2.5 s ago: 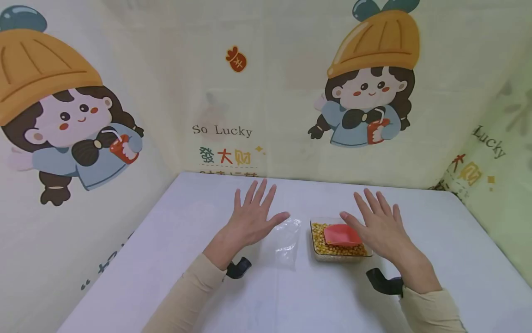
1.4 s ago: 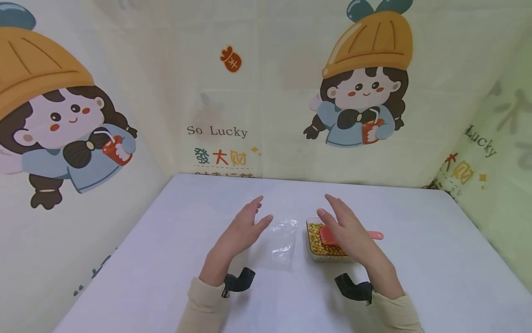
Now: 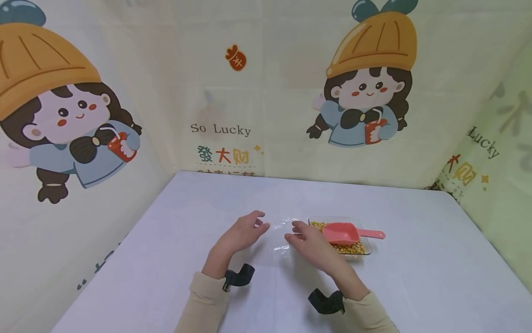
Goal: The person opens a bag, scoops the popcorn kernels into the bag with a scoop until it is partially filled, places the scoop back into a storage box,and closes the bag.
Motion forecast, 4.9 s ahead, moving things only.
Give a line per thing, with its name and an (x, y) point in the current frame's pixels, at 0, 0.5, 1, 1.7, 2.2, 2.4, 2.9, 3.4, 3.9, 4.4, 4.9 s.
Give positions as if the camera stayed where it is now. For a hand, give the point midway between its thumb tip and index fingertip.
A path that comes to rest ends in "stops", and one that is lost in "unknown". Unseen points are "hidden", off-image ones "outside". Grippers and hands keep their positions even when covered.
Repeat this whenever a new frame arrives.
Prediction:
clear plastic zip bag: (278, 239) (278, 239) (278, 239) (274, 237) (276, 224) (278, 221) (284, 220) (287, 229) (287, 232) (286, 231) (288, 234)
left hand: (266, 223) (266, 227) (262, 228) (265, 225) (266, 220) (267, 218) (273, 213) (275, 210) (279, 218) (274, 211) (288, 227)
right hand: (288, 233) (286, 238) (287, 237) (285, 236) (287, 228) (291, 222) (301, 212) (299, 222) (296, 226) (305, 214) (296, 220)

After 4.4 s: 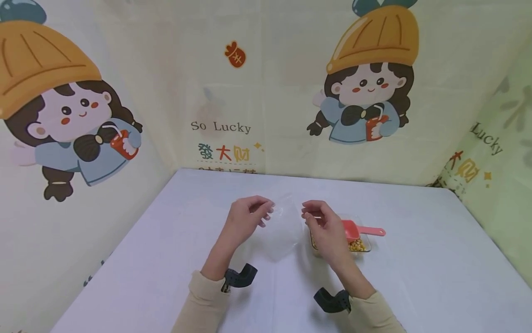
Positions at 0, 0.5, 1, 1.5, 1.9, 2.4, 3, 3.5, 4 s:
clear plastic zip bag: (283, 228) (286, 231) (289, 229) (289, 228) (291, 230) (295, 235) (296, 228) stops
left hand: (273, 208) (287, 225) (289, 220) (290, 222) (294, 228) (296, 233) (296, 223) stops
right hand: (304, 211) (295, 217) (295, 216) (295, 215) (294, 216) stops

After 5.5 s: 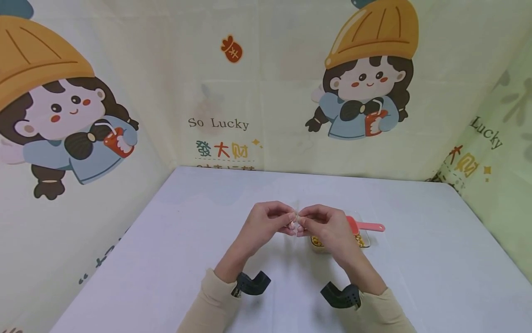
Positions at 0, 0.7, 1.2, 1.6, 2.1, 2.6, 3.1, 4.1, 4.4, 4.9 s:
left hand: (296, 218) (293, 219) (285, 215) (285, 216) (298, 219) (288, 217) (287, 220) (307, 222) (310, 225) (313, 225)
right hand: (298, 218) (302, 219) (310, 216) (312, 217) (304, 220) (313, 216) stops

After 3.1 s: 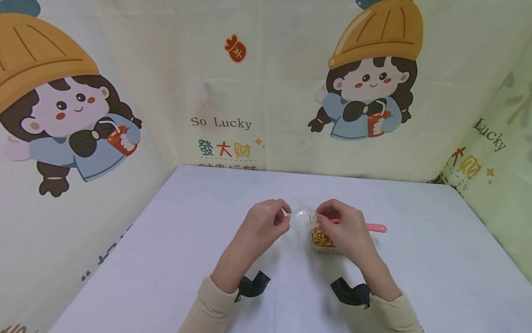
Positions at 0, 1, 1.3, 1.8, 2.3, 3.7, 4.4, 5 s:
left hand: (290, 219) (309, 222) (312, 224) (316, 225) (311, 226) (310, 223) (316, 227) (311, 226)

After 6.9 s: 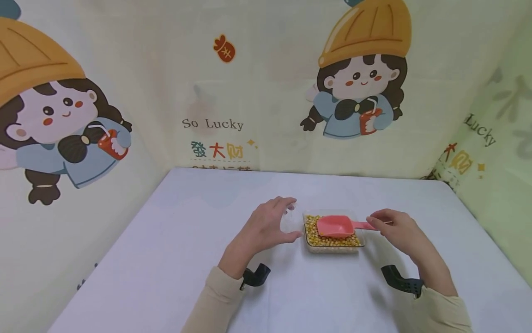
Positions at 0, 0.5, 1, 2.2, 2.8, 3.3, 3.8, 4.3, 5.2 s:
pink plastic scoop: (343, 226) (340, 226) (344, 223) (347, 228) (348, 224) (357, 220) (359, 224) (354, 226) (349, 227)
right hand: (370, 220) (367, 229) (372, 209) (376, 218) (372, 213) (381, 208) (382, 211) (379, 214) (373, 216)

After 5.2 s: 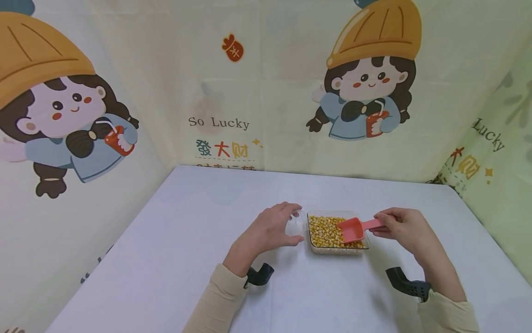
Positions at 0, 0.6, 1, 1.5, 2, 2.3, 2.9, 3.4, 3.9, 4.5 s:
pink plastic scoop: (358, 228) (355, 228) (354, 229) (353, 229) (354, 229) (352, 227) (349, 226) (346, 228) (349, 228) (353, 227)
right hand: (378, 218) (373, 218) (371, 218) (371, 220) (372, 217) (373, 215) (368, 213) (364, 216) (368, 216) (376, 215)

